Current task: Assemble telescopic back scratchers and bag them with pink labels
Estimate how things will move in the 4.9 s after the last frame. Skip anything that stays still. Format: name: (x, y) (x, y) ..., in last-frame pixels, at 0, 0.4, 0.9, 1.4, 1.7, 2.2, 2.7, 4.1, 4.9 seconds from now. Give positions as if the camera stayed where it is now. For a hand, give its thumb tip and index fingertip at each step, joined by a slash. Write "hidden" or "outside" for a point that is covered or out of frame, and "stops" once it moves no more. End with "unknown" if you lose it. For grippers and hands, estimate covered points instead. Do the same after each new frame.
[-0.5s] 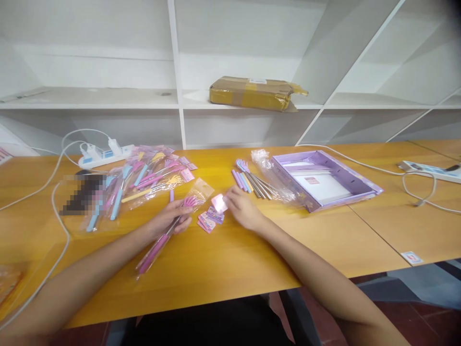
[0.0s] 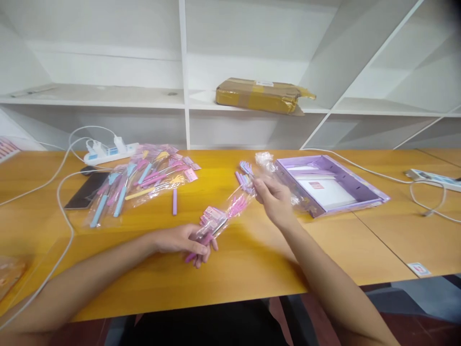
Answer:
pink telescopic back scratcher: (220, 222) (216, 222) (213, 225) (232, 248) (236, 238) (239, 241) (367, 201) (256, 183) (259, 181)
pink handle grip: (197, 250) (195, 240) (193, 245) (205, 242) (203, 231) (203, 228) (157, 186) (173, 196) (185, 195)
clear plastic sleeve: (229, 210) (269, 162) (279, 174) (277, 180) stops
purple handle grip: (174, 201) (174, 201) (174, 201) (174, 201) (174, 201) (174, 201) (174, 201) (174, 201) (201, 189)
left hand: (210, 253)/(215, 251) (211, 237)/(213, 244) (209, 234)/(213, 241) (209, 246)/(202, 247) (199, 230)/(195, 235) (202, 220)/(192, 228) (159, 187)/(153, 196) (173, 196)/(170, 201) (187, 199)/(190, 202)
right hand: (263, 179)/(259, 190) (274, 169)/(273, 172) (285, 164)/(289, 155) (210, 254)/(217, 254) (207, 231)/(226, 243) (221, 233)/(241, 248) (335, 192)/(335, 210) (260, 177)/(260, 176) (205, 195)/(210, 196)

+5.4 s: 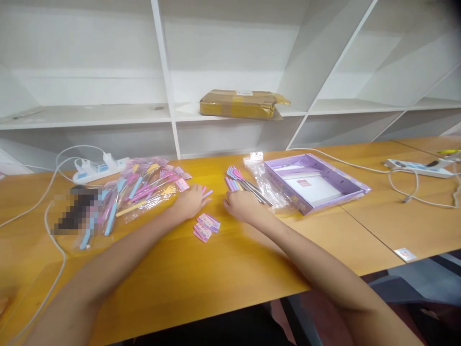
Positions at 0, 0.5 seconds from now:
left hand: (207, 196)/(203, 192) (230, 190)/(224, 183)
right hand: (226, 198)/(231, 202) (241, 197)/(245, 200)

